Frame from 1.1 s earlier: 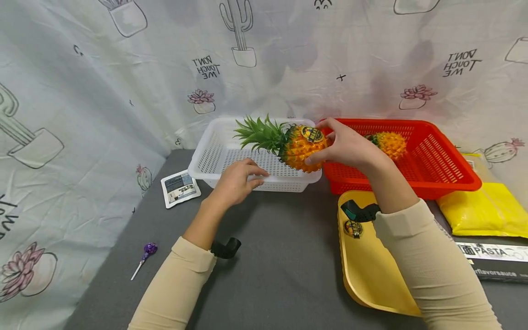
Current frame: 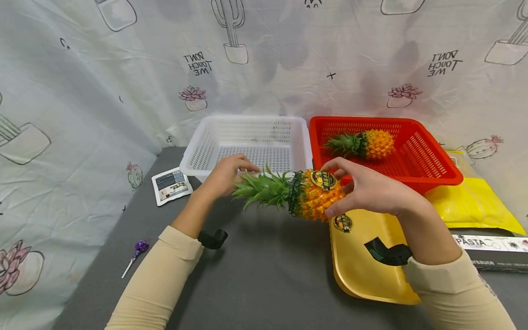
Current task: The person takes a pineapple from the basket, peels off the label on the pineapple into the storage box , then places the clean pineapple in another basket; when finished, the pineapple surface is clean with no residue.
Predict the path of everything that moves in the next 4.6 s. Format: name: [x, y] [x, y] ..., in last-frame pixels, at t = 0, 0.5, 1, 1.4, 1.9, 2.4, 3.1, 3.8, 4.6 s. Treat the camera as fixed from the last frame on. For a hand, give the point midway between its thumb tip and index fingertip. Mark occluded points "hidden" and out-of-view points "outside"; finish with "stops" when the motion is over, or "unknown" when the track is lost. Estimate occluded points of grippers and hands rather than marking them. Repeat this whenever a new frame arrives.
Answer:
orange pineapple with green crown: [305, 194] [293, 210] [280, 215] [277, 215] [279, 216] [281, 217] stops
round black and yellow label: [323, 180] [305, 195] [290, 201] [287, 202] [289, 204] stops
left hand: [248, 175] [256, 175] [256, 176] [256, 176] [265, 187] [278, 210] stops
right hand: [321, 192] [305, 206] [290, 213] [287, 213] [289, 214] [289, 217] [287, 202] stops

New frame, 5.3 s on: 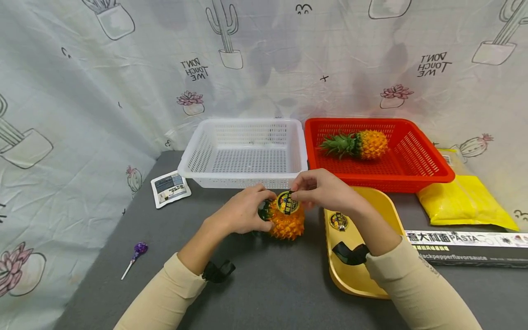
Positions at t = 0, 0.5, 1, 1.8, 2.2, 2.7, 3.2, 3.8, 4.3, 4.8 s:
round black and yellow label: [288, 203] [307, 206] [327, 208] [354, 214] [360, 217] [362, 221] stops
right hand: [290, 198] [311, 202] [331, 203] [355, 207] [359, 213] [364, 219] [362, 222] [355, 209] [317, 194] [286, 209]

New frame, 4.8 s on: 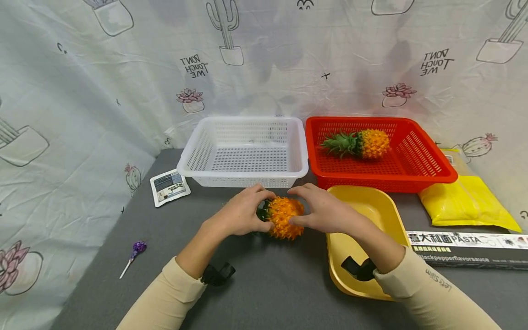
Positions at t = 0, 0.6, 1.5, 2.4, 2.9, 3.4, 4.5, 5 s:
orange pineapple with green crown: [277, 216] [276, 215] [276, 219] [285, 222] [304, 206] [327, 183] [374, 146] [376, 156]
left hand: [273, 213] [272, 212] [264, 204] [248, 176] stops
right hand: [286, 209] [279, 216] [279, 221] [289, 222] [309, 207] [333, 184] [379, 145] [382, 155]

